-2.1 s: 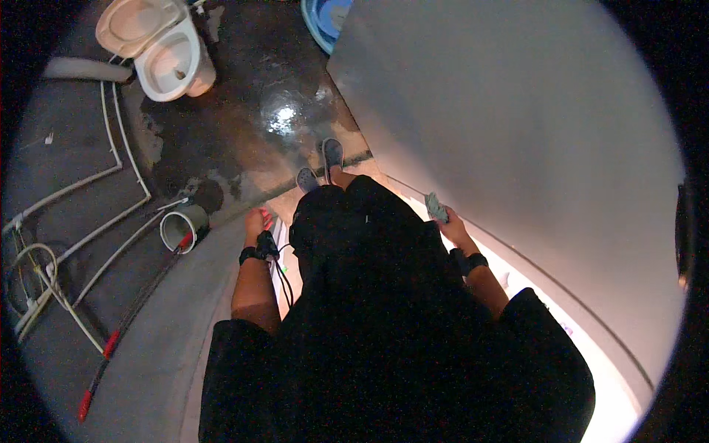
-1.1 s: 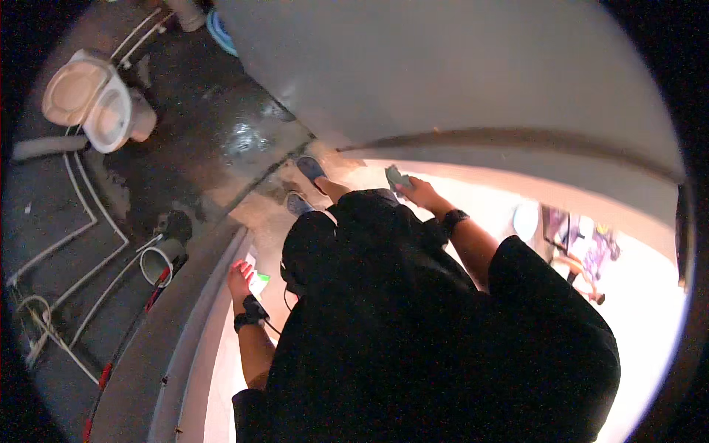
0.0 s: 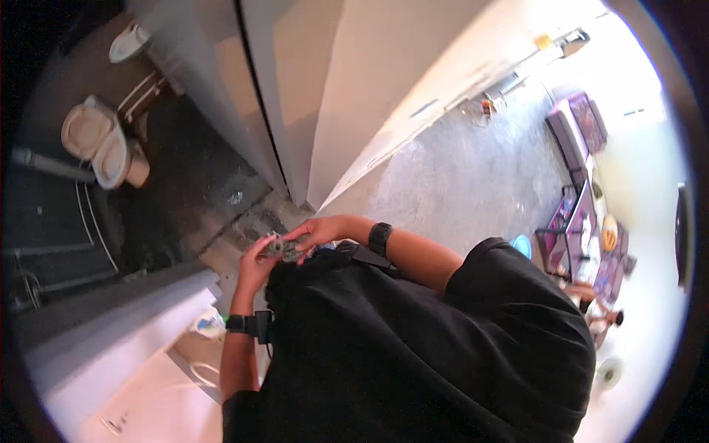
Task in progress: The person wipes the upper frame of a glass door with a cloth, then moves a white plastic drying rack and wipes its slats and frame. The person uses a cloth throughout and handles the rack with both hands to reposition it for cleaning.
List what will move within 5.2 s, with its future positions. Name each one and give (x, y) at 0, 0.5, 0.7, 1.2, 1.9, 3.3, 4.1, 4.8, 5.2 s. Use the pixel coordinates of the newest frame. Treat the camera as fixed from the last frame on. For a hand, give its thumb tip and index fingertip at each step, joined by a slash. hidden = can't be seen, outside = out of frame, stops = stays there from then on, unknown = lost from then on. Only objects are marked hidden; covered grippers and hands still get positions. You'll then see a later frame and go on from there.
grey cleaning cloth: (284, 248) (310, 240) (330, 234) (437, 182) (516, 139) (550, 102) (566, 130) (559, 92) (565, 73)
left hand: (279, 259)/(273, 237) (306, 250)/(299, 229) (328, 243)/(324, 219) (429, 184)/(425, 185) (507, 128)/(505, 134) (541, 94)/(541, 91) (527, 88)/(527, 89) (537, 73)/(537, 74) (562, 76)/(564, 74)
right hand: (296, 250)/(278, 243) (324, 242)/(307, 229) (348, 234)/(328, 227) (451, 184)/(440, 174) (529, 143)/(522, 144) (558, 109)/(556, 110) (573, 132)/(572, 132) (563, 94)/(561, 94) (568, 73)/(567, 73)

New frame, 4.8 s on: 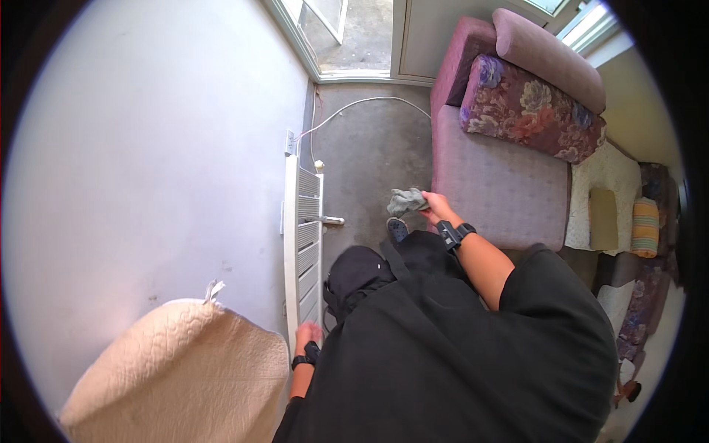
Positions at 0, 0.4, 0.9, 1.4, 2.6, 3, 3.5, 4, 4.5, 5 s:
grey cleaning cloth: (407, 202) (361, 178) (343, 131) (339, 99) (344, 31) (334, 36) (358, 17) outside outside outside
left hand: (309, 320)/(312, 321) (363, 209)/(361, 175) (330, 166)/(328, 158) (312, 103)/(314, 97) (326, 33)/(328, 32) (315, 34)/(326, 32) (334, 7)/(346, 6) outside outside unknown
right hand: (422, 191)/(417, 193) (364, 177)/(361, 179) (359, 113)/(354, 90) (380, 35)/(372, 36) outside outside outside outside outside outside

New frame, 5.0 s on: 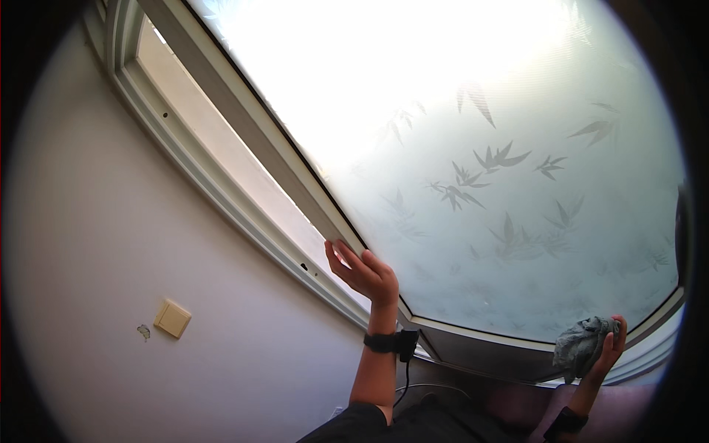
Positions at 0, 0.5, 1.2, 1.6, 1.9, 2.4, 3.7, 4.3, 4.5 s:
grey cleaning cloth: (580, 344) (577, 330) (570, 303) (590, 192) (507, 104) hidden hidden outside outside
left hand: (363, 250)/(335, 238) (343, 252)/(321, 242) (343, 253)/(323, 242) (470, 266)/(482, 244) (532, 235)/(508, 143) unknown

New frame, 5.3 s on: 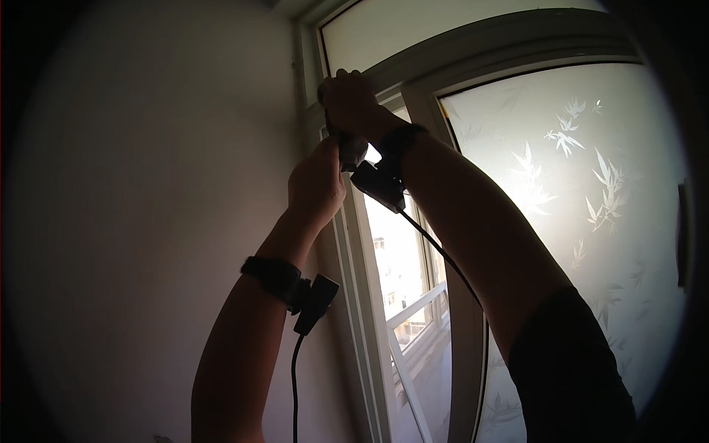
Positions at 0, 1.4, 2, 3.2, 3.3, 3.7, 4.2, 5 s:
grey cleaning cloth: (347, 138) (402, 407) (403, 441) (578, 8) hidden hidden hidden outside
left hand: (338, 162)/(336, 140) (323, 440)/(325, 414) (426, 418)/(380, 387) outside unknown
right hand: (332, 103)/(334, 96) (401, 374)/(384, 340) (388, 426)/(386, 403) (578, 12)/outside unknown

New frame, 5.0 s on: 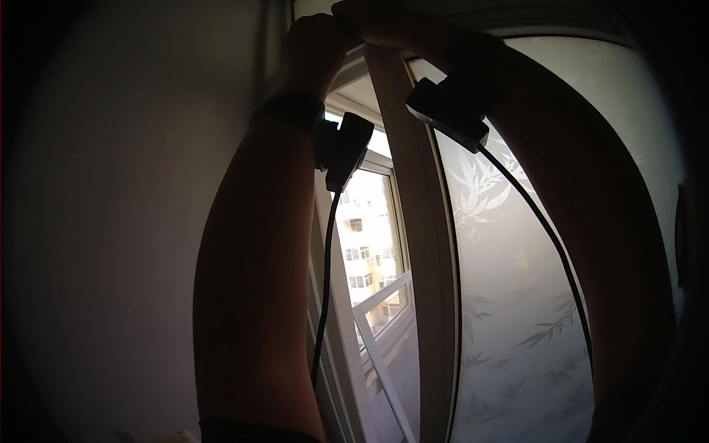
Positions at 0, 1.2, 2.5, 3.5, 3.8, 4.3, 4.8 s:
grey cleaning cloth: (347, 29) (270, 115) (317, 29) (348, 61) (371, 69) (442, 73) (498, 80)
left hand: (338, 34)/(328, 34) (237, 93)/(238, 79) (313, 13)/(317, 12) (337, 62)/(338, 59) (361, 71)/(360, 68) (443, 82)/(438, 77) (499, 83)/(497, 77)
right hand: (353, 21)/(352, 23) (279, 105)/(270, 101) (325, 19)/(322, 14) (355, 56)/(356, 57) (379, 64)/(381, 64) (441, 73)/(434, 66) (501, 81)/(496, 79)

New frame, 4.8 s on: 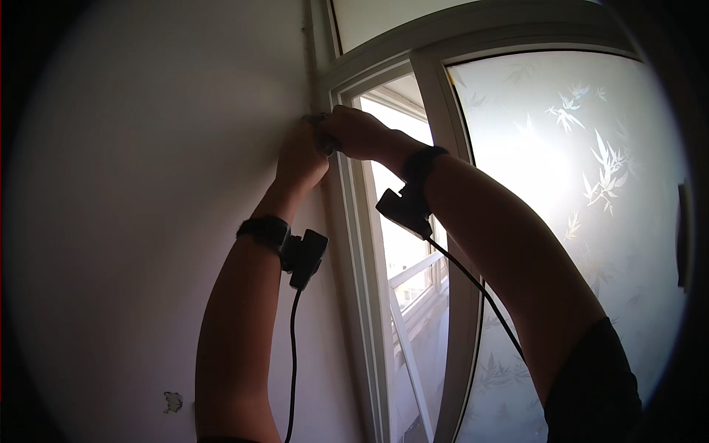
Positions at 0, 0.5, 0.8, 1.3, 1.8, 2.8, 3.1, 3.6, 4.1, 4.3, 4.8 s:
grey cleaning cloth: (326, 137) (448, 167) (548, 166) (580, 217) (585, 272) (597, 313) (603, 316) (604, 333) (600, 338) (597, 346) (599, 349)
left hand: (323, 148)/(320, 133) (437, 173)/(429, 170) (550, 187)/(537, 183) (570, 207)/(564, 205) (567, 271)/(562, 267) (576, 333)/(576, 331) (582, 321)/(580, 324) (595, 313)/(598, 308) (589, 330)/(591, 328) (579, 355)/(582, 352) (580, 369)/(583, 367)
right hand: (335, 136)/(325, 134) (476, 162)/(456, 151) (556, 152)/(547, 131) (583, 202)/(578, 198) (591, 246)/(588, 253) (613, 293)/(601, 297) (622, 302)/(607, 306) (603, 337)/(604, 342) (604, 333)/(595, 340) (607, 329)/(598, 330) (610, 327)/(603, 330)

